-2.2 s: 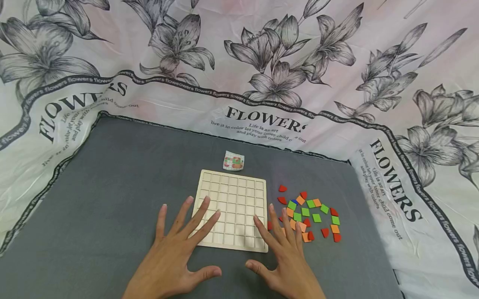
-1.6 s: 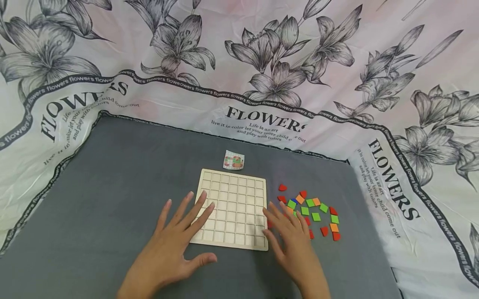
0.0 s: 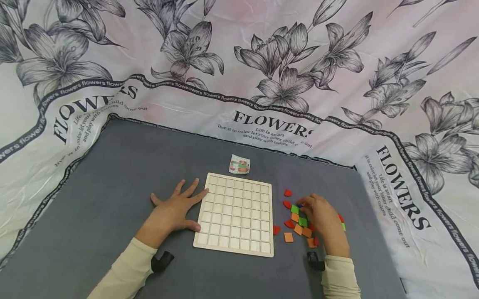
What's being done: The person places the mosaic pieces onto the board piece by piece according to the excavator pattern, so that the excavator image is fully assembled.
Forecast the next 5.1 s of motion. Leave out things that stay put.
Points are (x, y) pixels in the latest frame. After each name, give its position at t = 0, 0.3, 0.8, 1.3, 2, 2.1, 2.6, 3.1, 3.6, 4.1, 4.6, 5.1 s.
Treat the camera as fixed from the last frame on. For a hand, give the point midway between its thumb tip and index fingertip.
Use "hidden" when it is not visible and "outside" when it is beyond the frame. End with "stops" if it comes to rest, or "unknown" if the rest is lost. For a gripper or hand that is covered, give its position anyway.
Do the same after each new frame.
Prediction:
blue quarter-circle tile: (299, 206) (299, 207) (275, 200) (267, 205) stops
right hand: (303, 207) (302, 207) (278, 200) (269, 204) (266, 206) (266, 207) (274, 203) (293, 199) (312, 200) (307, 205) (303, 207) (299, 208)

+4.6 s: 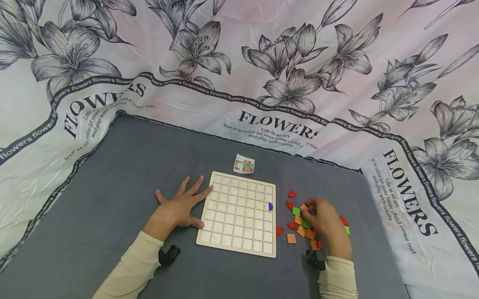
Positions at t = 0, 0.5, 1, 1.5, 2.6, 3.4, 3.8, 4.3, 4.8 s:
orange square tile: (304, 208) (302, 209) (273, 211) (268, 216) stops
green square tile: (314, 219) (314, 219) (314, 219) (314, 219) (314, 219) (314, 219) (313, 218) (311, 214) (277, 202)
right hand: (306, 208) (303, 209) (276, 211) (270, 217) (295, 211) (317, 220) (315, 220) (313, 214) (281, 203)

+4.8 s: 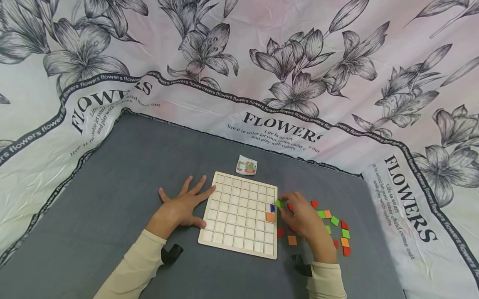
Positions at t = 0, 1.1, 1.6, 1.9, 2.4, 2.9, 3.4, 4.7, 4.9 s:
green square tile: (279, 203) (262, 205) stops
green square tile: (308, 226) (308, 226) (308, 226) (308, 226) (308, 226) (308, 226) (308, 226) (310, 220) (305, 215)
right hand: (283, 205) (265, 206) (264, 205) (263, 205) (263, 206) (285, 203) (310, 213) (312, 219) (306, 213)

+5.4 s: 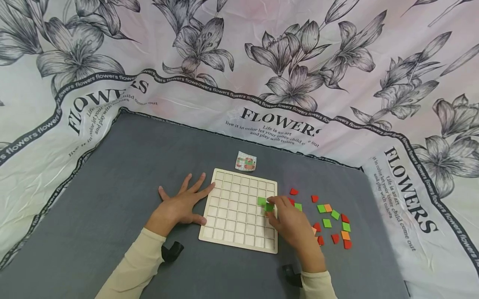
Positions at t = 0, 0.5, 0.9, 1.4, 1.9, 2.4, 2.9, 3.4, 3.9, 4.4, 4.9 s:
green square tile: (269, 207) (261, 211) stops
green square tile: (298, 207) (298, 207) (298, 207) (298, 207) (298, 207) (298, 207) (297, 206) (298, 206) (298, 203) (272, 198) (255, 207)
right hand: (273, 208) (264, 212) (263, 213) (264, 212) (264, 212) (275, 207) (301, 203) (301, 207) (300, 203) (275, 200) (256, 209)

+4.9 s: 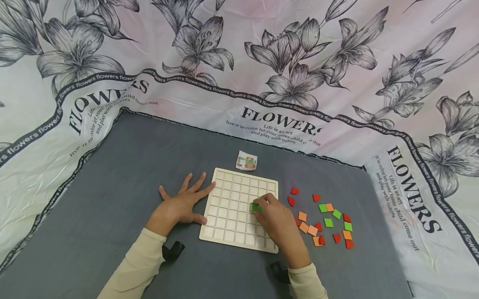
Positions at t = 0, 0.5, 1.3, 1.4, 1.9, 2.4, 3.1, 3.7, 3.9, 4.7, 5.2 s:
green square tile: (329, 223) (329, 223) (329, 223) (329, 223) (329, 223) (328, 222) (328, 221) (322, 216) (314, 207) (253, 202) (243, 206)
right hand: (257, 208) (255, 210) (256, 209) (257, 208) (283, 199) (317, 205) (330, 220) (324, 215) (316, 206) (257, 203) (247, 206)

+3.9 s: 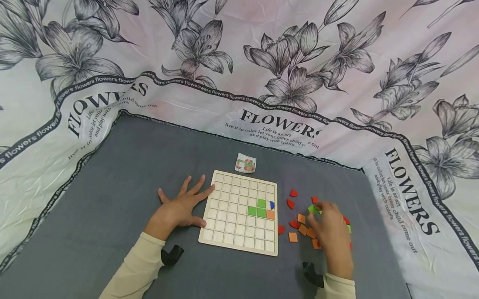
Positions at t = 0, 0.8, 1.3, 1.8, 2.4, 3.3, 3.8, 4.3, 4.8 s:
green square tile: (313, 209) (252, 204) (242, 208) stops
right hand: (315, 208) (256, 205) (246, 209) (245, 210) (248, 207) (307, 194) (323, 204) (325, 209) (322, 207)

